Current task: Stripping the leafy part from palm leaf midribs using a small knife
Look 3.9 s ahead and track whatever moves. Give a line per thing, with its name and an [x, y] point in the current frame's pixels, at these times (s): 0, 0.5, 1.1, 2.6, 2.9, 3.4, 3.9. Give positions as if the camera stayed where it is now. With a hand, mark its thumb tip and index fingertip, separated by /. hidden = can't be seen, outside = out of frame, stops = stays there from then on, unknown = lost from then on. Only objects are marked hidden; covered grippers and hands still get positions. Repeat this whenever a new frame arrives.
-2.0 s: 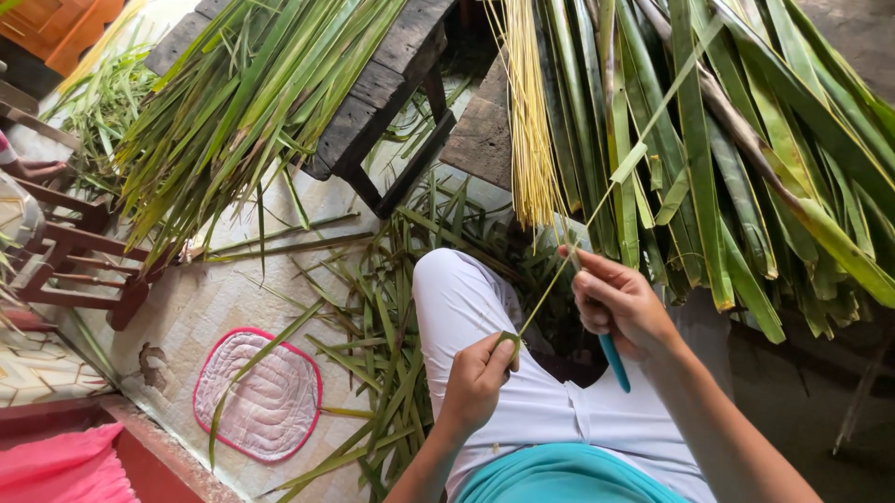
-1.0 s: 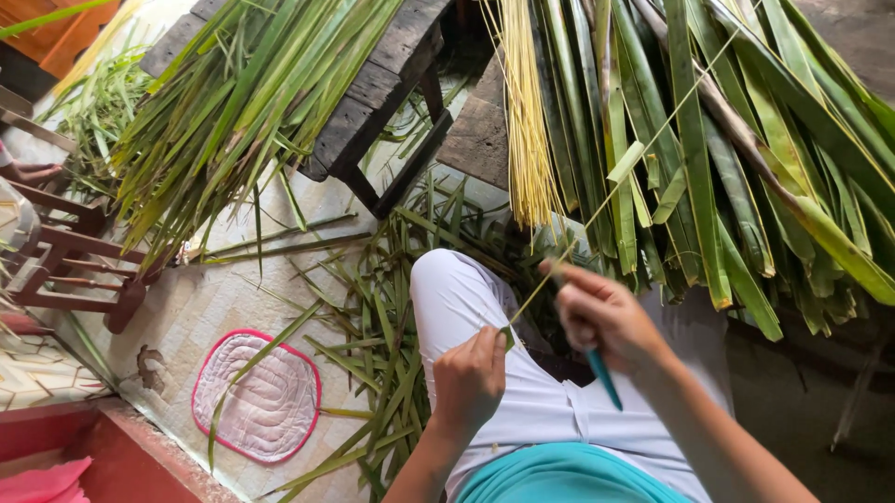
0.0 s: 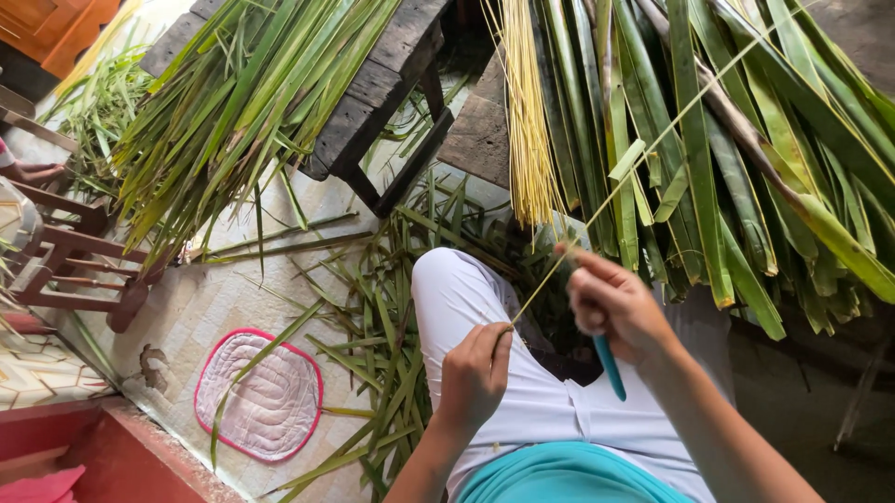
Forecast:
small knife with teal handle: [598, 338] [597, 343] [593, 334] [534, 379] [550, 366] [568, 363] [562, 322]
thin palm leaf midrib: [636, 165] [604, 197] [599, 180] [430, 358] [448, 339] [512, 310] [519, 322]
left hand: [508, 337]/[508, 327] [496, 343]/[505, 365] [497, 348]/[501, 325] [490, 326]/[494, 310] [461, 331]/[467, 310] [521, 309]/[531, 289] [523, 326]/[531, 321]
right hand: [575, 278]/[556, 248] [571, 286]/[548, 261] [567, 276]/[547, 250] [512, 335]/[499, 297] [531, 316]/[521, 288] [546, 314]/[537, 282] [547, 315]/[578, 240]

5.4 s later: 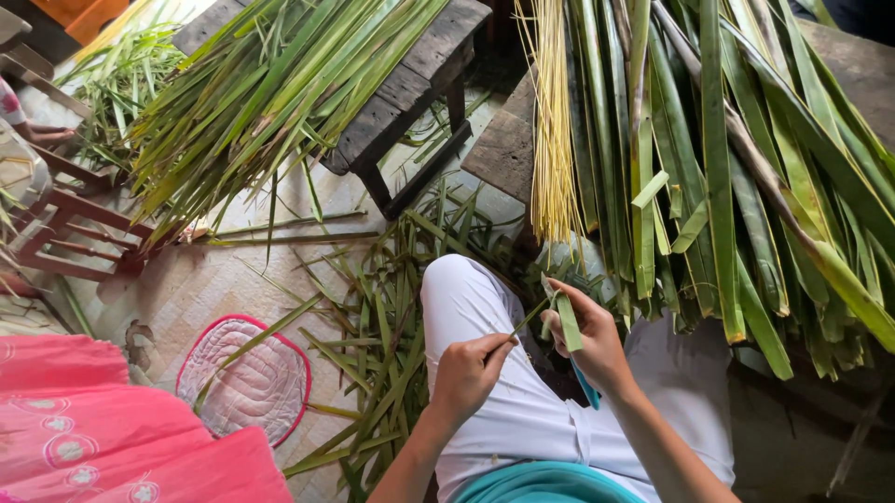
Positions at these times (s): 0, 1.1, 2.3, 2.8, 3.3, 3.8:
small knife with teal handle: [573, 358] [546, 360] [563, 381] [582, 370] [576, 369] [572, 371]
left hand: [510, 348]/[517, 344] [511, 339]/[518, 333] [517, 333]/[529, 324] [526, 345]/[535, 333] [519, 350]/[526, 341] [509, 344]/[515, 332]
right hand: [544, 317]/[548, 281] [525, 348]/[532, 296] [537, 338]/[538, 303] [555, 325]/[545, 293] [551, 327]/[540, 296] [545, 331]/[542, 291]

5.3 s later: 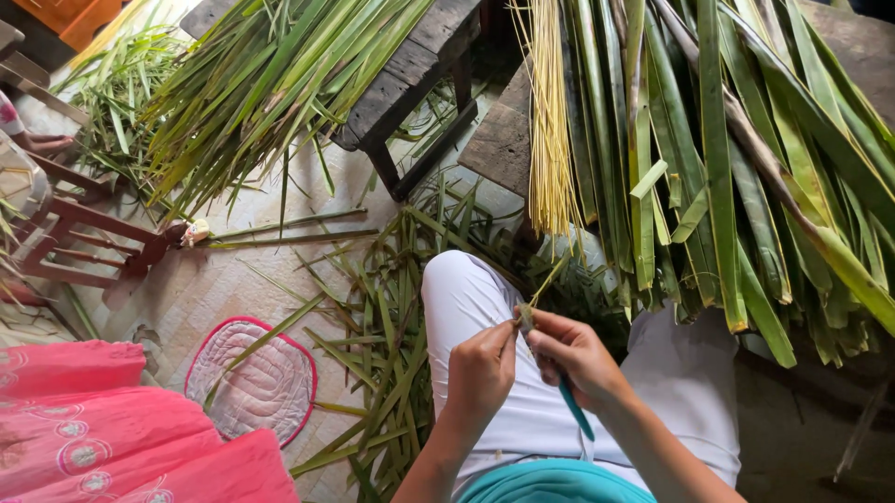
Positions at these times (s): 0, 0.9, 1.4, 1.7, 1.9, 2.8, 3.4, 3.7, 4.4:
small knife with teal handle: [558, 380] [574, 353] [567, 379] [598, 355] [574, 381] [572, 381] [585, 354] [579, 355] [575, 365]
thin palm leaf midrib: [513, 324] [517, 332] [523, 323] [532, 334] [522, 324] stops
left hand: [509, 336]/[517, 324] [511, 347]/[514, 332] [523, 333]/[533, 330] [530, 345]/[540, 345] [522, 337]/[529, 322] [522, 340]/[529, 332] [517, 345]/[522, 331] [518, 345]/[526, 332] [518, 340]/[534, 337]
right hand: [531, 337]/[516, 313] [559, 297]/[544, 275] [543, 340]/[530, 306] [577, 301]/[562, 274] [546, 339]/[528, 314] [544, 332]/[525, 311] [568, 298]/[553, 277] [558, 303]/[543, 280] [549, 318]/[531, 296]

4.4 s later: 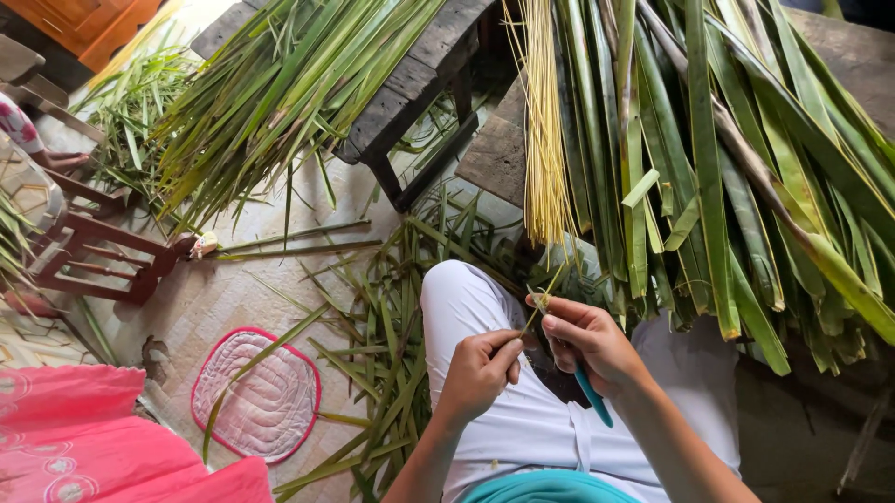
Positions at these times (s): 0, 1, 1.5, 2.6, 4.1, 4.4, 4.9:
small knife with teal handle: [576, 370] [587, 362] [584, 361] [595, 369] [624, 367] [612, 398] [601, 398]
thin palm leaf midrib: [522, 333] [525, 341] [516, 334] [518, 337] [486, 307] [553, 175] hidden
left hand: [518, 346]/[534, 343] [520, 356]/[525, 345] [509, 349]/[511, 330] [509, 353]/[514, 336] [507, 307]/[521, 308] [558, 230]/[554, 230] [592, 202]/[591, 200]
right hand: [549, 323]/[531, 301] [562, 310]/[545, 287] [558, 305]/[542, 278] [566, 316]/[538, 298] [610, 309]/[594, 285] [597, 344]/[580, 321] [585, 347]/[566, 327]

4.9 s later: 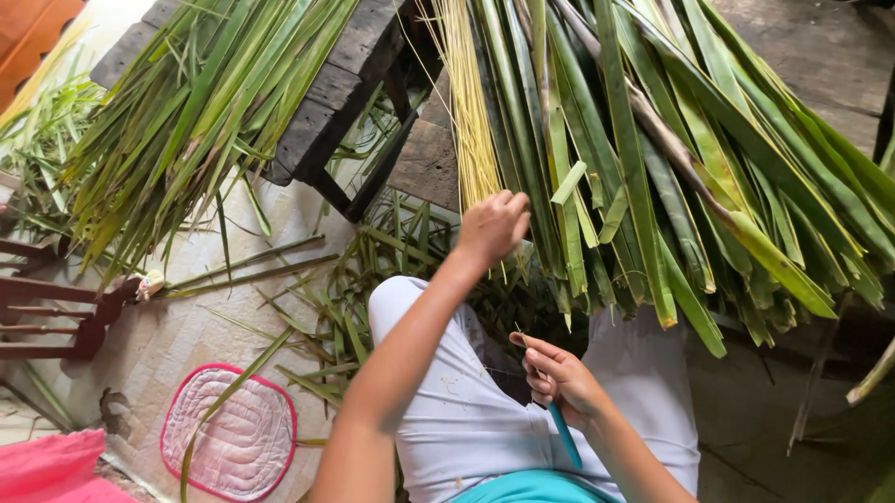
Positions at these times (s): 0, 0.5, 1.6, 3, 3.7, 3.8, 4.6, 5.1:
small knife with teal handle: [551, 405] [548, 405] [457, 392] [461, 383] [453, 389] [455, 385] [462, 362] [464, 351]
green palm leaflet with brown edge: [557, 147] [543, 129] [398, 204] [393, 237] [404, 232] [400, 230] [419, 248] [421, 257]
left hand: [523, 207]/[522, 205] [537, 218]/[535, 209] [402, 353]/[412, 354] [400, 384]/[394, 396] [396, 378]/[403, 362] [393, 380]/[403, 378] [386, 390]/[394, 371] [399, 402]/[409, 382]
right hand: [530, 356]/[512, 337] [528, 354]/[510, 336] [413, 361]/[399, 337] [421, 349]/[413, 321] [416, 355]/[411, 322] [418, 351]/[410, 320] [433, 317]/[430, 287] [438, 304]/[435, 270]

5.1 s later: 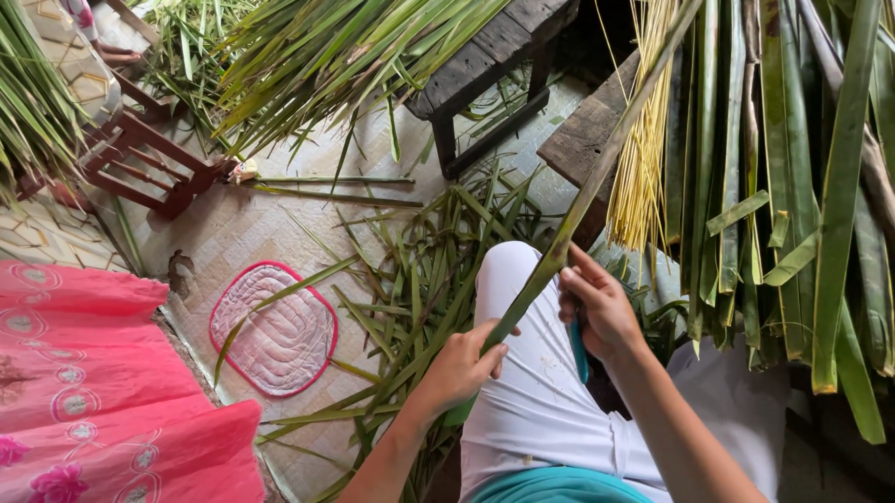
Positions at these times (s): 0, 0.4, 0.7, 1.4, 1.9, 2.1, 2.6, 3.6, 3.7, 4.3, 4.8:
small knife with teal handle: [573, 327] [547, 350] [574, 332] [562, 338] [560, 348] [575, 337] [573, 341] [570, 351] [591, 334] [561, 355] [516, 333]
green palm leaflet with brown edge: [573, 221] [546, 236] [561, 253] [550, 248] [546, 256] [551, 270] [547, 282] [542, 294] [539, 305] [543, 290] [459, 267]
left hand: [504, 351]/[516, 336] [511, 326]/[516, 304] [503, 345]/[502, 321] [503, 334]/[502, 316] [521, 313]/[516, 320] [513, 336]/[509, 336] [517, 344]/[515, 340] [535, 324]/[539, 319] [525, 342]/[527, 336] [531, 314]/[535, 324] [459, 279]/[470, 287]
right hand: [564, 273]/[568, 240] [530, 305]/[535, 273] [560, 286]/[565, 255] [547, 290]/[553, 259] [547, 300]/[556, 269] [565, 289]/[573, 258] [565, 298]/[568, 261] [562, 300]/[573, 268] [595, 282]/[608, 250] [547, 299]/[555, 277] [494, 300]/[506, 264]

